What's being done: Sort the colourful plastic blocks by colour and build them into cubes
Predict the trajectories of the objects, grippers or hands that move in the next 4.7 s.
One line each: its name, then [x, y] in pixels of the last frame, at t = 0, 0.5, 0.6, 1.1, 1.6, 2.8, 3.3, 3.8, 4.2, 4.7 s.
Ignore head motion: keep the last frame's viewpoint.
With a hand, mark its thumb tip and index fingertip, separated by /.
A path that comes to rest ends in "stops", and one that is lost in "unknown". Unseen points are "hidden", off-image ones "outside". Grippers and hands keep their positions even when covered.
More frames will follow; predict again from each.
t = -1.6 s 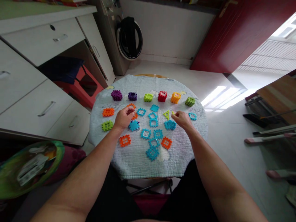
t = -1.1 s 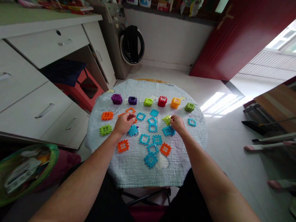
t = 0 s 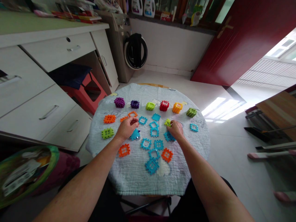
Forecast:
olive green square tile: [108, 133] [108, 133] [108, 133] [108, 133] [108, 133] [124, 129] [154, 139] [193, 111] stops
left hand: [139, 123]/[139, 121] [139, 124]/[139, 122] [139, 124]/[139, 122] [139, 124]/[140, 123] [141, 125]/[141, 124] [126, 135]/[125, 127] [155, 145]/[155, 131] [150, 137]/[150, 123] [148, 137]/[148, 125] [147, 137]/[148, 126]
right hand: [168, 126]/[170, 125] [168, 126]/[171, 125] [168, 126]/[171, 125] [167, 124]/[172, 122] [168, 125]/[168, 119] [155, 134]/[154, 122] [154, 146]/[152, 136] [194, 115]/[195, 108] [193, 114]/[194, 108] [193, 115]/[196, 105]

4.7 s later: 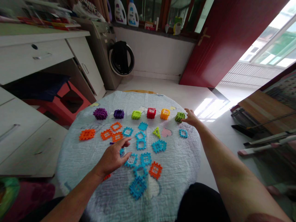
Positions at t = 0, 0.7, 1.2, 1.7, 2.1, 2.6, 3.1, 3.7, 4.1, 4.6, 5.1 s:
blue square lattice tile: [161, 146] [161, 146] [161, 146] [161, 146] [161, 146] [161, 146] [160, 144] [164, 146] [170, 148] stops
left hand: [130, 153]/[131, 139] [125, 154]/[127, 144] [120, 152]/[122, 145] [121, 148]/[122, 141] [119, 146]/[120, 139] [115, 143]/[116, 136] [112, 144]/[115, 137] [116, 147]/[118, 144] [108, 148]/[112, 146] [116, 157]/[118, 145] [118, 153]/[120, 141]
right hand: [182, 120]/[184, 110] [159, 170]/[157, 159] [187, 141]/[187, 128] [181, 139]/[180, 130] [181, 140]/[179, 130] [175, 139]/[173, 131] [159, 150]/[156, 141] [164, 147]/[165, 139] [145, 150]/[142, 138] [147, 147]/[146, 143] [150, 143]/[150, 138]

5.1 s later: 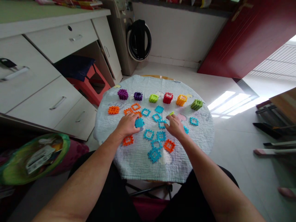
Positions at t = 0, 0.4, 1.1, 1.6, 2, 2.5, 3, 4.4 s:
solid blue square tile: [139, 123] [149, 123] stops
blue square frame tile: [162, 125] [164, 125] [156, 120] [152, 121] [160, 120] [195, 120] stops
blue square frame tile: [157, 117] [157, 117] [156, 117] [153, 120] [160, 121] [194, 121] [194, 121] hidden
left hand: [139, 127]/[140, 118] [147, 126]/[150, 118] [139, 114]/[140, 110] [139, 114]/[140, 111] [138, 115]/[140, 111] [140, 117]/[141, 113] [130, 121]/[129, 118] [142, 141]/[142, 138]
right hand: [166, 123]/[166, 119] [163, 129]/[162, 121] [154, 118]/[158, 116] [152, 125]/[150, 116] [160, 124]/[157, 115] [197, 124]/[195, 116] [194, 125]/[193, 117] [176, 131]/[175, 126]

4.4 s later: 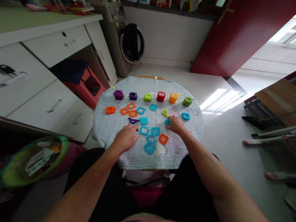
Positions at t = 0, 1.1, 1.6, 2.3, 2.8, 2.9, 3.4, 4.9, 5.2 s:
blue square lattice tile: [177, 125] [177, 125] [177, 125] [177, 125] [176, 125] [176, 125] [162, 122] [186, 115] [186, 115]
blue square lattice tile: [168, 123] [163, 122] [163, 122] [163, 122] [163, 122] [163, 122] [162, 123] [186, 116] [186, 116]
stacked blue square tiles: [150, 147] [140, 139] [139, 139] [141, 137] [138, 137] stops
left hand: [138, 135]/[138, 133] [138, 139]/[141, 134] [137, 132]/[140, 129] [141, 132]/[146, 127] [136, 132]/[140, 131] [136, 131]/[140, 129] [132, 127]/[134, 124] [135, 127]/[135, 125] [135, 125]/[134, 124]
right hand: [169, 125]/[168, 121] [157, 135]/[156, 127] [158, 134]/[155, 130] [157, 130]/[155, 122] [175, 131]/[177, 123] [175, 130]/[176, 122] [161, 125]/[163, 120] [187, 119]/[186, 112] [186, 118]/[187, 108]

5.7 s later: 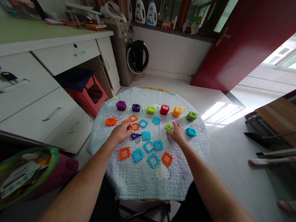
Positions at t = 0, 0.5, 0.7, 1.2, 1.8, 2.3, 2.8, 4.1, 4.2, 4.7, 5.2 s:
lime green triangle tile: [169, 127] [168, 127] [164, 121] [150, 108] stops
lime green triangle tile: [169, 128] [168, 127] [164, 122] [150, 108] [149, 108] hidden hidden hidden hidden hidden hidden
orange square frame tile: [126, 122] [126, 122] [126, 122] [126, 122] [126, 122] [126, 122] [125, 122] [124, 128] [125, 129] [126, 129] [133, 114]
left hand: [132, 131]/[131, 129] [135, 136]/[135, 134] [135, 137]/[135, 135] [135, 135]/[135, 132] [135, 135]/[135, 132] [120, 127]/[122, 124] [125, 127]/[125, 121] [125, 131]/[125, 127] [126, 128]/[125, 126] [126, 134]/[126, 129] [136, 118]/[133, 113]
right hand: [167, 130]/[172, 123] [170, 129]/[167, 124] [165, 124]/[162, 118] [152, 110]/[150, 104] [152, 109]/[149, 105] [156, 123]/[154, 116] [160, 151]/[157, 145] [163, 146]/[160, 141] stops

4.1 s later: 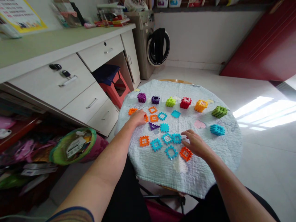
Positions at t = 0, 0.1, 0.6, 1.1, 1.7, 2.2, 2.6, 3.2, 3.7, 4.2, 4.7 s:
orange square frame tile: [145, 118] [145, 120] [146, 120] [153, 106] [153, 109] [132, 108] [132, 109] stops
orange square frame tile: [153, 110] [153, 110] [153, 110] [153, 110] [154, 110] [132, 109] [133, 111] [134, 111] hidden hidden hidden
left hand: [145, 121]/[146, 118] [146, 119]/[146, 117] [146, 124]/[146, 120] [155, 110]/[153, 105] [153, 115]/[152, 110] [131, 113]/[132, 106] [130, 115]/[134, 109] [132, 115]/[136, 109] [146, 117]/[150, 111] [152, 119]/[155, 116] [149, 116]/[151, 115]

